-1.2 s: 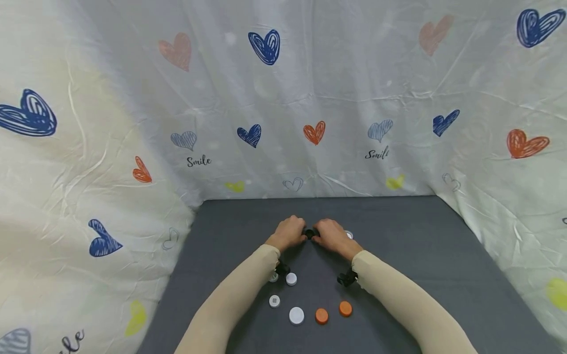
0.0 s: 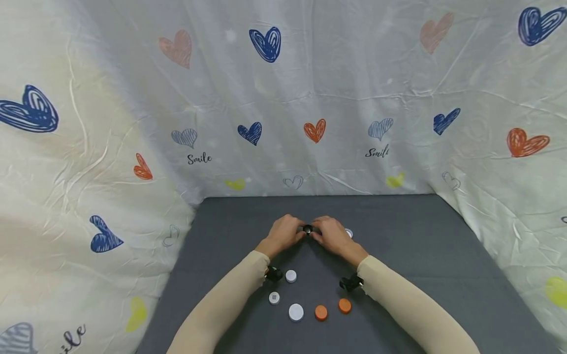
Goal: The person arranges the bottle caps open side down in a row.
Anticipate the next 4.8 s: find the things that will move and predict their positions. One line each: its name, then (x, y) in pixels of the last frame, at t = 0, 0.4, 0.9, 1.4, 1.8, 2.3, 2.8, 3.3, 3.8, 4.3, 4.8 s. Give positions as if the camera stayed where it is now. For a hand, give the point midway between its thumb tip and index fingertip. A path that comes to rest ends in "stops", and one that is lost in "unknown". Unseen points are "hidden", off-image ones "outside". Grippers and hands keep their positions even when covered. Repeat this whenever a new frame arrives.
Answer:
black bottle cap: (307, 229) (306, 232) (306, 232) (305, 240) (305, 243) (306, 241) (304, 241) (305, 244) (309, 245) (312, 251) (311, 269)
left hand: (304, 230) (302, 232) (302, 233) (301, 241) (301, 244) (299, 243) (299, 244) (301, 246) (301, 246) (307, 252) (307, 270)
right hand: (309, 230) (306, 232) (306, 233) (305, 241) (305, 244) (305, 242) (309, 243) (305, 246) (310, 247) (312, 254) (310, 271)

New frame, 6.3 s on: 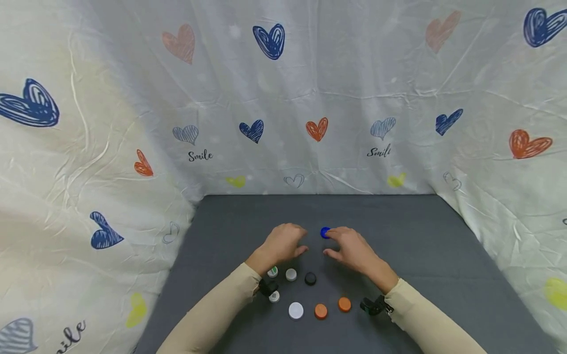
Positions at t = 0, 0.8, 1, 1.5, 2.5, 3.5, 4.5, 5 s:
blue bottle cap: (326, 233) (326, 233) (326, 233) (327, 233) (326, 234) (320, 230) (314, 246) (315, 245)
left hand: (305, 243) (316, 228) (318, 229) (319, 234) (319, 236) (314, 231) (308, 248) (308, 246)
right hand: (322, 244) (329, 229) (330, 230) (331, 235) (327, 235) (321, 231) (315, 248) (316, 247)

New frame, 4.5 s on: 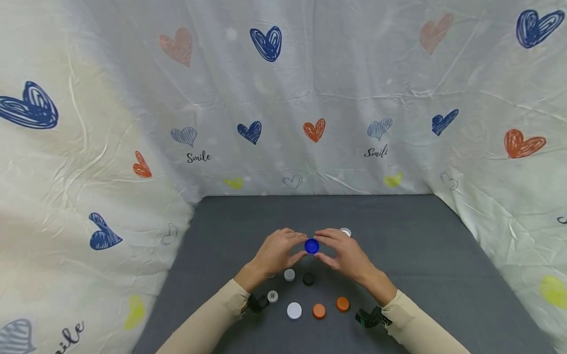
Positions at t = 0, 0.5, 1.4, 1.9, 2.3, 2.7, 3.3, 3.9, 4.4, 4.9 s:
blue bottle cap: (312, 246) (312, 245) (310, 238) (310, 242) (314, 244) (320, 246) (333, 261) (331, 273) (330, 278) (330, 278)
left hand: (306, 248) (306, 246) (303, 242) (303, 247) (303, 243) (315, 247) (328, 262) (323, 275) (322, 278) (320, 263)
right hand: (313, 248) (313, 247) (316, 242) (311, 244) (314, 245) (321, 248) (334, 265) (331, 276) (331, 279) (336, 265)

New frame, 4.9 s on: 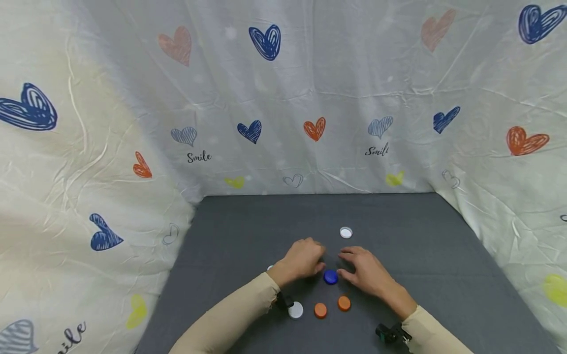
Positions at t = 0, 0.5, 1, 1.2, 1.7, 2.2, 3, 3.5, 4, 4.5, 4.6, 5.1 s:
white bottle cap: (346, 232) (346, 232) (346, 232) (346, 232) (346, 232) (347, 233) (346, 232) (340, 230) (333, 226) (321, 230) (319, 230) (315, 244)
left hand: (321, 262) (327, 235) (332, 226) (334, 226) (338, 232) (338, 235) (338, 235) (334, 230) (326, 228) (315, 231) (313, 233) (307, 246)
right hand: (337, 264) (341, 238) (346, 231) (348, 231) (351, 232) (349, 235) (347, 235) (341, 232) (333, 229) (323, 232) (321, 234) (315, 246)

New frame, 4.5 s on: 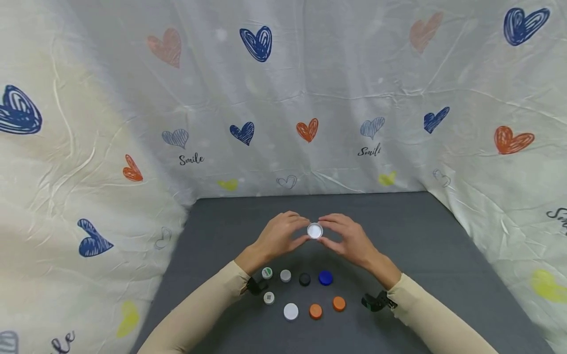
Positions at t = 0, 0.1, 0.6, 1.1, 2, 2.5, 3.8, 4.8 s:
white bottle cap: (315, 231) (313, 231) (309, 245) (308, 243) (303, 239) (304, 245) (342, 255) (348, 272)
left hand: (309, 232) (307, 234) (302, 247) (300, 245) (299, 244) (299, 250) (337, 257) (340, 273)
right hand: (317, 233) (316, 235) (310, 247) (309, 246) (312, 243) (307, 248) (343, 258) (348, 273)

